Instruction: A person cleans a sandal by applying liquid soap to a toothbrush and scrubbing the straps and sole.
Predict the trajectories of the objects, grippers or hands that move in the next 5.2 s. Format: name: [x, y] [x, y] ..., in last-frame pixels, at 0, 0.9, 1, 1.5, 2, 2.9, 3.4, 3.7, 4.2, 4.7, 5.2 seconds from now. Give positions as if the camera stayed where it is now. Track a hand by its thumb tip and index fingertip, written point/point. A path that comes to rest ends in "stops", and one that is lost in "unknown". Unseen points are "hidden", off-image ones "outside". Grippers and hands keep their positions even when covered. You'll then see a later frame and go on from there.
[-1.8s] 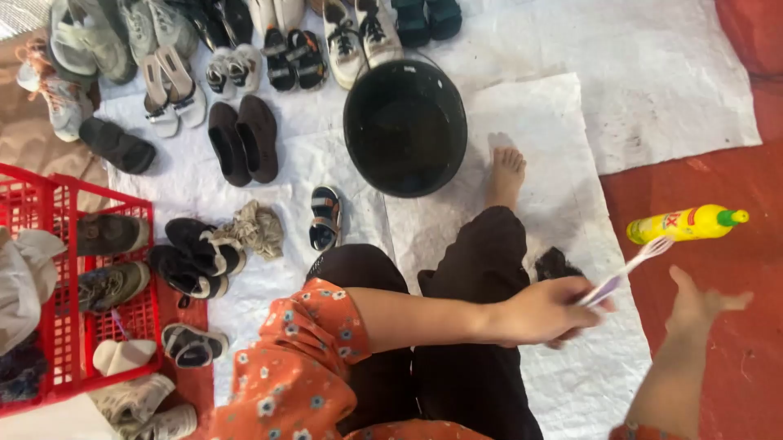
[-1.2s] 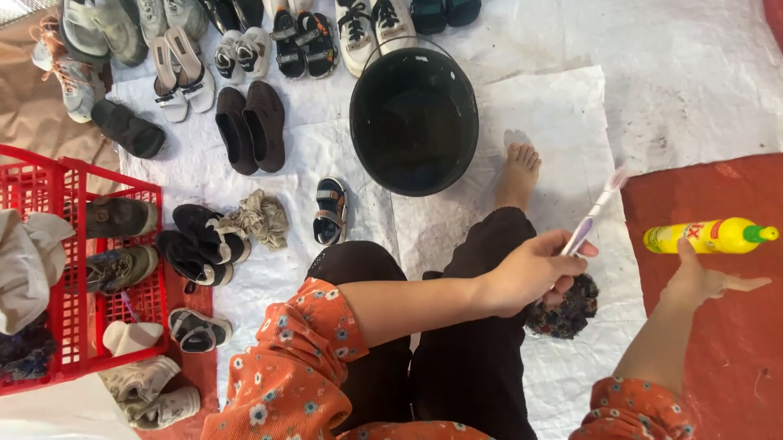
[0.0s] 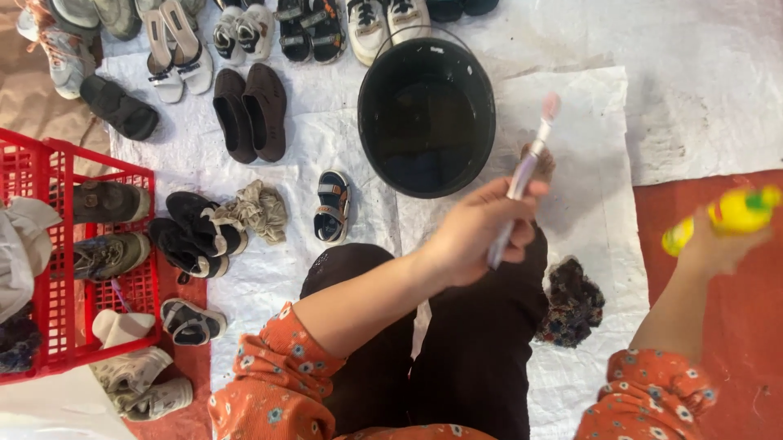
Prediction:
white and purple toothbrush: [526, 171] [496, 132] [496, 131] [501, 130] [503, 129] [499, 123] [499, 119] [492, 118] [491, 119] [495, 118] [499, 117]
yellow liquid soap bottle: [724, 218] [633, 43] [631, 42] [635, 41] [632, 39] [625, 40] [628, 41] [622, 40] [623, 36] [629, 32] [632, 24]
left hand: [532, 208]/[543, 193] [501, 169]/[513, 176] [503, 165]/[513, 176] [508, 166]/[519, 175] [509, 166]/[526, 162] [505, 158]/[524, 151] [504, 155]/[524, 148] [499, 149]/[518, 143] [499, 149]/[520, 145] [502, 149]/[524, 147] [504, 150]/[527, 144]
right hand: [702, 208]/[764, 218] [617, 83]/[614, 17] [615, 83]/[605, 14] [633, 76]/[620, 14] [633, 68]/[617, 10] [612, 82]/[614, 17] [611, 80]/[613, 23] [624, 78]/[608, 18] [634, 67]/[605, 17] [646, 58]/[614, 9] [653, 46]/[626, 1]

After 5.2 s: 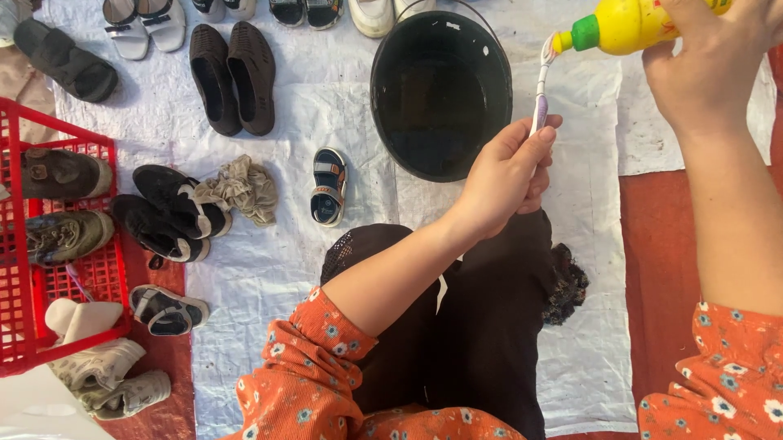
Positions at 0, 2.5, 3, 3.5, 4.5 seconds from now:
white and purple toothbrush: [541, 95] [292, 179] [314, 205] [322, 225] [333, 87]
yellow liquid soap bottle: [667, 12] [679, 239] stops
navy, grey and orange child's sandal: [328, 186] [328, 186] [328, 186] [328, 186] [347, 48]
left hand: [547, 130]/[563, 125] [304, 192]/[307, 183] [323, 222]/[327, 217] [326, 236]/[334, 237] [335, 117]/[353, 121]

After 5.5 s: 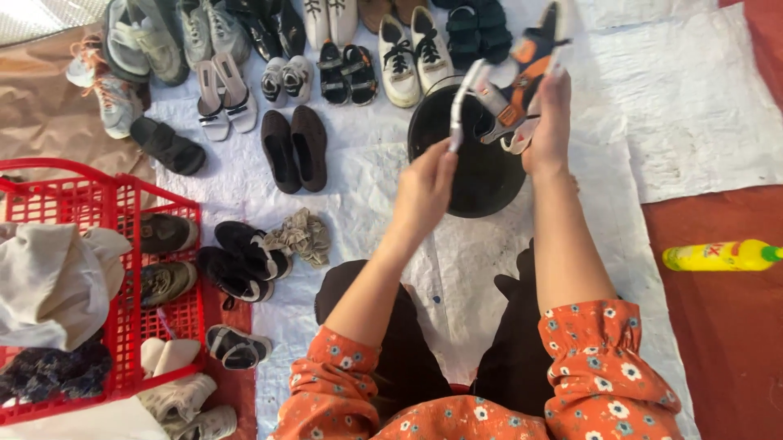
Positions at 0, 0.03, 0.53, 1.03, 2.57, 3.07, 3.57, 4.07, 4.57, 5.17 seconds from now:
white and purple toothbrush: [456, 116] [460, 117] [454, 82] [412, 91] [430, 90] [423, 90] [500, 100] [499, 103] [489, 106] [462, 79]
navy, grey and orange child's sandal: [524, 83] [515, 81] [486, 94] [481, 91] [490, 102] [487, 98] [517, 69] [505, 76] [494, 75] [481, 82]
left hand: [451, 156]/[453, 139] [454, 157]/[458, 135] [444, 127]/[439, 94] [432, 115]/[430, 100] [460, 108]/[446, 90] [453, 104]/[443, 89] [478, 139]/[483, 105] [471, 141]/[483, 100] [468, 147]/[477, 107] [449, 130]/[456, 85]
right hand: [549, 76]/[540, 57] [535, 76]/[536, 58] [494, 97]/[498, 66] [491, 102]/[500, 67] [653, 303]/[657, 300] [460, 134]/[481, 95] [512, 77]/[517, 67] [496, 85]/[506, 66] [486, 97]/[487, 78] [479, 101]/[478, 85]

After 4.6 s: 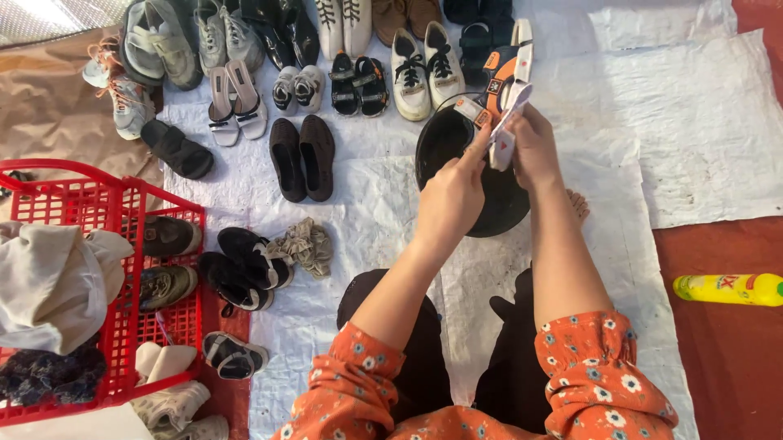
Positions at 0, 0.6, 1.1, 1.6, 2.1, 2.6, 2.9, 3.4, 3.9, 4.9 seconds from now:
white and purple toothbrush: [500, 123] [473, 96] [478, 93] [502, 115] [503, 112] [507, 113] [493, 106] [501, 117] [495, 112] [479, 111]
navy, grey and orange child's sandal: [507, 92] [492, 98] [489, 105] [499, 101] [493, 104] [495, 104] [484, 106] [491, 105] [508, 97] [540, 84]
left hand: [477, 164]/[487, 125] [458, 146]/[468, 101] [464, 133]/[469, 93] [481, 155]/[490, 119] [484, 148]/[490, 113] [484, 149]/[492, 112] [476, 146]/[480, 108] [479, 155]/[486, 117] [481, 155]/[485, 119] [476, 146]/[469, 156]
right hand: [497, 114]/[499, 95] [490, 118]/[490, 101] [471, 140]/[490, 100] [491, 125]/[515, 87] [482, 131]/[512, 88] [492, 127]/[521, 89] [475, 142]/[507, 90] [481, 135]/[515, 86] [510, 103]/[537, 79] [520, 99]/[580, 76]

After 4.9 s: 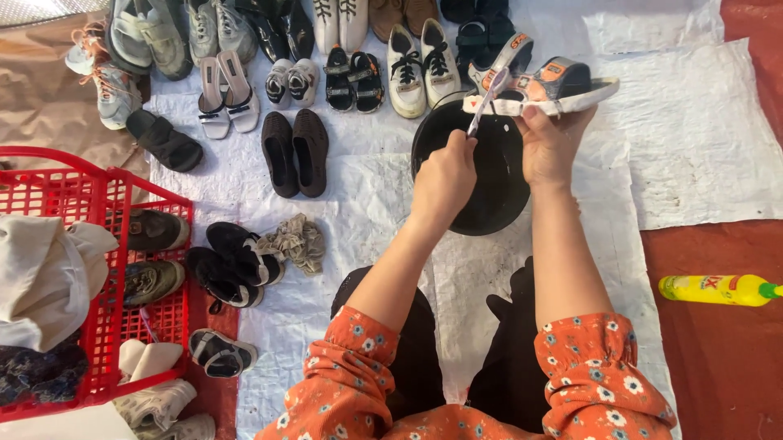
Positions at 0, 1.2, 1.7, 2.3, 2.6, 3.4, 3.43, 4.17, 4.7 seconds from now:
white and purple toothbrush: [481, 110] [491, 118] [472, 102] [475, 110] [494, 119] [484, 114] [494, 120] [505, 121] [493, 116]
navy, grey and orange child's sandal: [541, 86] [555, 85] [556, 81] [558, 80] [559, 78] [558, 80] [554, 79] [557, 82] [548, 88]
left hand: [477, 145]/[469, 155] [483, 148]/[474, 155] [474, 137]/[468, 145] [477, 141]/[468, 148] [491, 147]/[481, 153] [481, 143]/[474, 152] [490, 148]/[480, 156] [499, 150]/[488, 155] [475, 142]/[471, 140]
right hand: [521, 99]/[580, 79] [587, 96]/[574, 107] [586, 93]/[579, 109] [588, 96]/[580, 110] [585, 93]/[582, 110] [587, 96]/[574, 108] [582, 96]/[573, 108] [590, 94]/[575, 109] [535, 113]/[569, 70]

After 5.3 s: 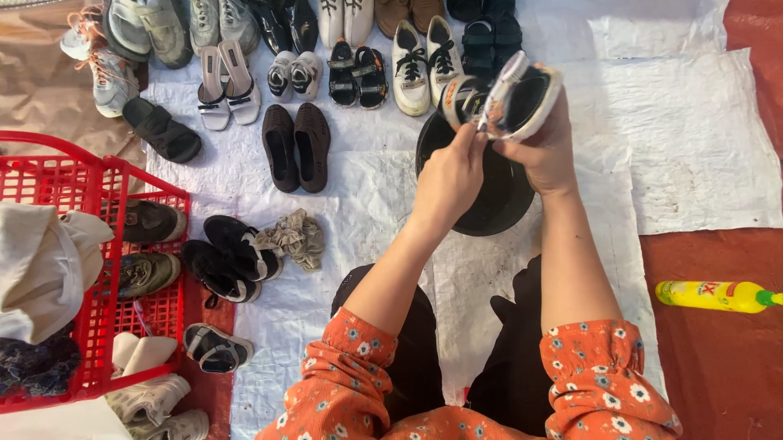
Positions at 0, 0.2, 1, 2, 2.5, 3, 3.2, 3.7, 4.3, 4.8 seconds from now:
white and purple toothbrush: [491, 105] [488, 112] [488, 110] [485, 107] [484, 109] [488, 118] [464, 103] [466, 81] [524, 135] [513, 134]
navy, grey and orange child's sandal: [508, 100] [518, 99] [504, 107] [511, 104] [538, 94] [572, 82] [557, 82] [492, 115] [491, 74] [591, 77]
left hand: [483, 136]/[480, 137] [480, 142]/[474, 153] [483, 141]/[480, 135] [480, 139]/[474, 155] [476, 138]/[470, 150] [473, 146]/[479, 158] [476, 129]/[480, 148] [499, 135]/[472, 121] [487, 138]/[491, 128] [493, 146]/[499, 129]
right hand: [496, 142]/[535, 68] [503, 134]/[540, 79] [491, 145]/[525, 84] [498, 140]/[530, 80] [515, 127]/[568, 69] [537, 118]/[607, 73] [526, 121]/[606, 74] [478, 139]/[510, 86] [555, 100]/[484, 126] [600, 105]/[555, 84]

